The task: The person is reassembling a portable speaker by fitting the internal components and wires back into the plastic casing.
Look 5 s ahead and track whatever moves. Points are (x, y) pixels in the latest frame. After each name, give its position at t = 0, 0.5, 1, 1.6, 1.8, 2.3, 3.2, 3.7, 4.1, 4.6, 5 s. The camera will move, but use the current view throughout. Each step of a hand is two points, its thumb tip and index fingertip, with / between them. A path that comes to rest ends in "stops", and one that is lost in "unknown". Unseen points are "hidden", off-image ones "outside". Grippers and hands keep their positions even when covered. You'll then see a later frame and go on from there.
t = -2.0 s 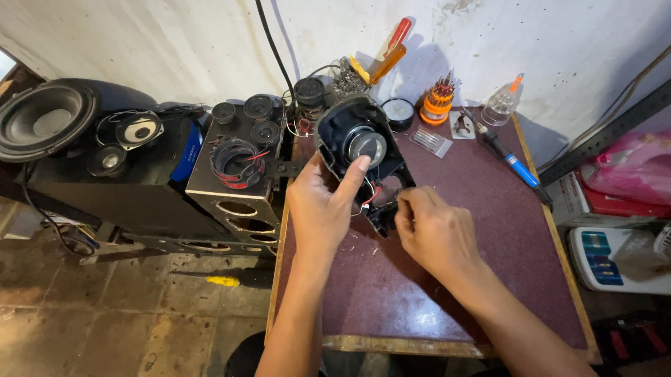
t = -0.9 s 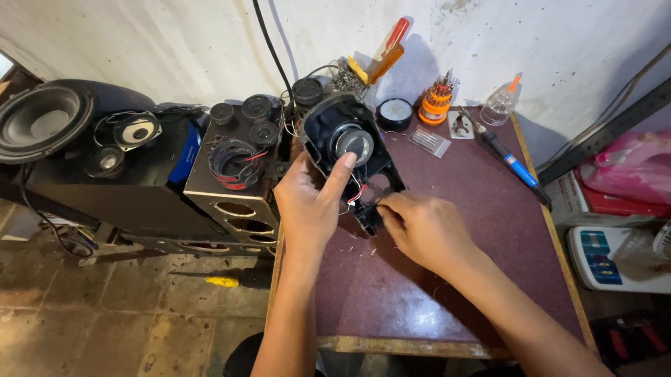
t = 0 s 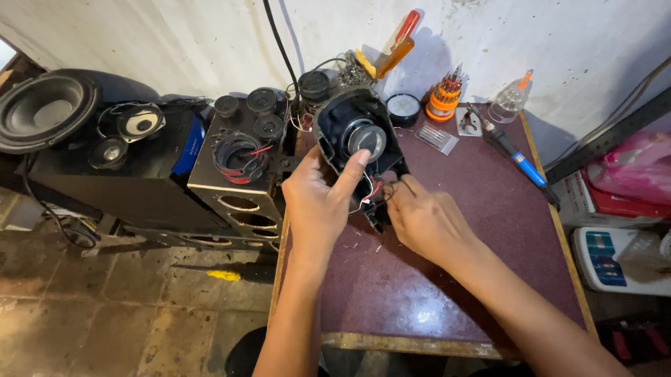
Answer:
silver utility knife: hidden hidden hidden (415, 211) (422, 219) (418, 224) (399, 203) (397, 207) (398, 202) (389, 210) (384, 218)
left hand: (363, 153)/(345, 152) (357, 152)/(342, 149) (361, 155)/(343, 150) (350, 147)/(331, 145) (348, 147)/(331, 146) (348, 144)/(331, 145) (375, 162)/(351, 153) (375, 162)/(349, 156) stops
right hand: (394, 201)/(400, 203) (396, 208)/(395, 199) (389, 213)/(390, 208) (425, 228)/(430, 211) (433, 236)/(439, 218) (415, 235)/(399, 213) (406, 217)/(403, 204) (398, 217)/(396, 213) (405, 216)/(402, 205) (397, 234)/(392, 220) (389, 239)/(381, 223)

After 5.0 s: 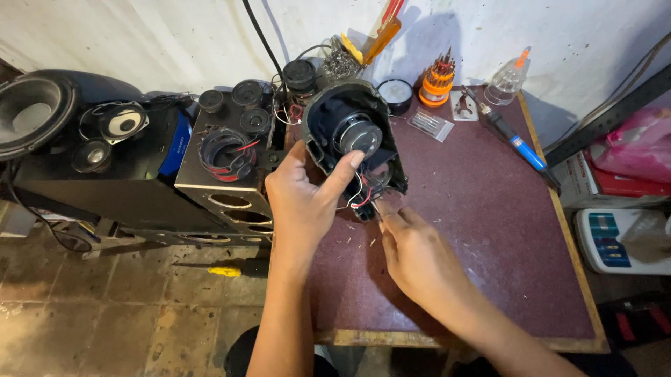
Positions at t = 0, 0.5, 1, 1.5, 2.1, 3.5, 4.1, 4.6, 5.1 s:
black plastic speaker casing: (355, 148) (357, 148) (360, 148) (359, 148) (351, 143) (390, 197) (391, 202) (395, 202) (397, 204)
silver utility knife: (377, 210) (381, 210) (379, 210) (379, 212) (394, 196) (462, 177) (459, 192) (471, 197) (468, 204)
left hand: (358, 154)/(335, 151) (359, 156)/(335, 154) (363, 158)/(336, 152) (364, 158)/(338, 154) (346, 145)/(329, 134) (372, 219)/(330, 181) (375, 224)/(335, 184) (373, 230)/(335, 193) (375, 231)/(339, 192)
right hand: (383, 232)/(375, 216) (385, 232)/(378, 214) (383, 230)/(378, 213) (384, 229)/(378, 210) (400, 209)/(390, 207) (463, 205)/(441, 191) (464, 218)/(468, 226) (459, 231)/(450, 218) (451, 223)/(435, 218)

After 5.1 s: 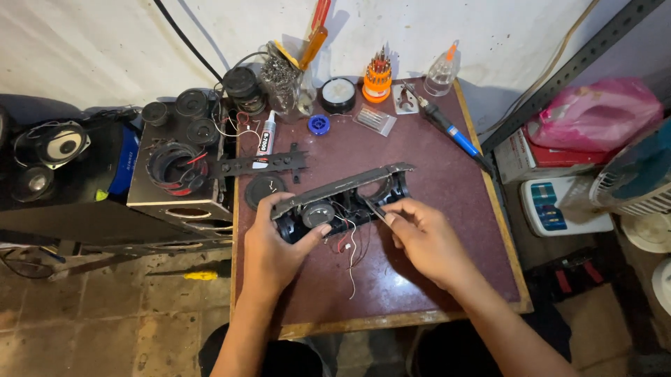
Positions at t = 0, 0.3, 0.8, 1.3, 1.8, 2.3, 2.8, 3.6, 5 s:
black plastic speaker casing: (343, 203) (339, 200) (329, 195) stops
silver utility knife: (377, 212) (379, 204) (420, 201) (418, 221) (416, 249) stops
left hand: (324, 230)/(288, 197) (322, 229)/(283, 196) (317, 223)/(275, 193) (318, 221)/(276, 192) (317, 223)/(276, 193) (317, 224)/(278, 194) (317, 223)/(276, 194) (319, 223)/(279, 195) (318, 225)/(279, 198)
right hand: (393, 216)/(380, 212) (392, 212)/(384, 209) (420, 218)/(431, 210) (362, 193)/(359, 188) (356, 199)/(359, 199) (358, 188)/(360, 186) (398, 176)/(403, 176) (356, 179)/(349, 181) (362, 179)/(360, 174)

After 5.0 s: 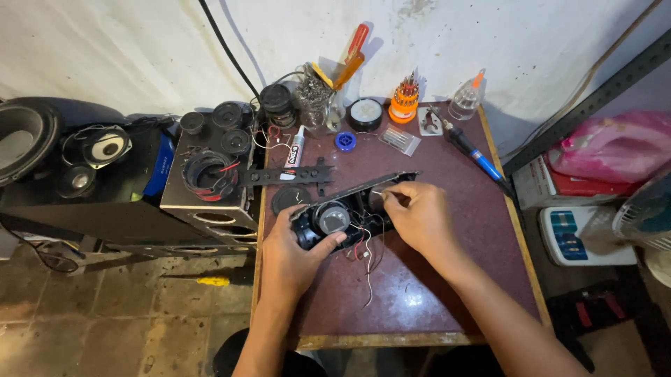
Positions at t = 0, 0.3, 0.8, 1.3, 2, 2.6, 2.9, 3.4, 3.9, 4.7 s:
right hand: (386, 196)/(384, 192) (384, 195)/(375, 195) (391, 194)/(378, 193) (376, 191)/(372, 193) (390, 189)/(381, 195) (377, 193)/(372, 189) (374, 193)/(367, 188) (381, 193)/(375, 193) (428, 189)/(427, 206) (408, 184)/(415, 166)

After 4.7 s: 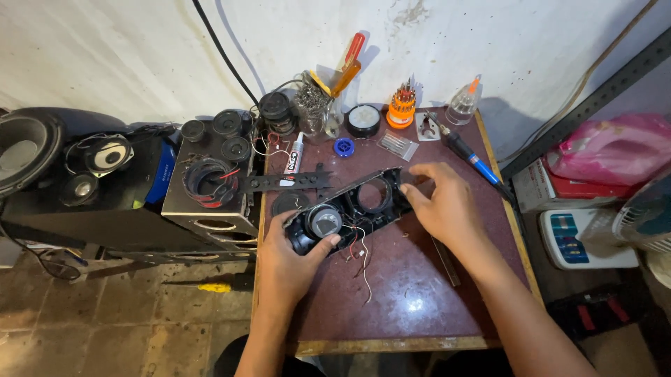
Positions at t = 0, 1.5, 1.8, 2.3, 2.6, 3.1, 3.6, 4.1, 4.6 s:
silver utility knife: (445, 260) (442, 226) (447, 236) (454, 250) stops
left hand: (337, 237)/(298, 213) (336, 240)/(296, 212) (336, 239)/(298, 210) (334, 242)/(291, 203) (331, 234)/(297, 197) (387, 196)/(387, 204) (396, 194)/(394, 204) stops
right hand: (406, 189)/(413, 171) (438, 231)/(446, 221) (421, 201)/(424, 184) (399, 173)/(394, 174) (401, 174)/(395, 172) (410, 174)/(403, 170) stops

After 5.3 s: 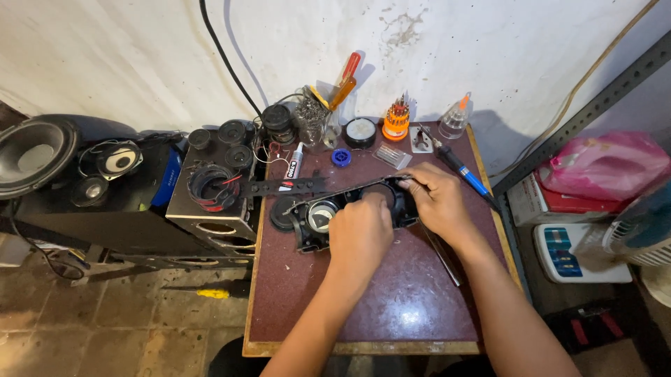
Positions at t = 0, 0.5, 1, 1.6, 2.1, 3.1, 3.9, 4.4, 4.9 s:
black plastic speaker casing: (350, 213) (351, 213) (352, 212) (348, 210) (349, 207) (351, 208) (352, 206) (366, 206) (367, 209)
left hand: (383, 207)/(378, 217) (385, 208)/(381, 214) (385, 203)/(379, 205) (384, 197)/(385, 205) (383, 197)/(382, 207) (385, 212)/(379, 217) (381, 208)/(377, 209) (282, 204)/(283, 193) (293, 202)/(321, 186)
right hand: (400, 179)/(393, 177) (399, 178)/(392, 178) (399, 179)/(392, 177) (399, 180)/(389, 178) (401, 178)/(391, 177) (401, 177)/(394, 175) (403, 176)/(396, 173) (425, 176)/(417, 179) (421, 169)/(413, 164)

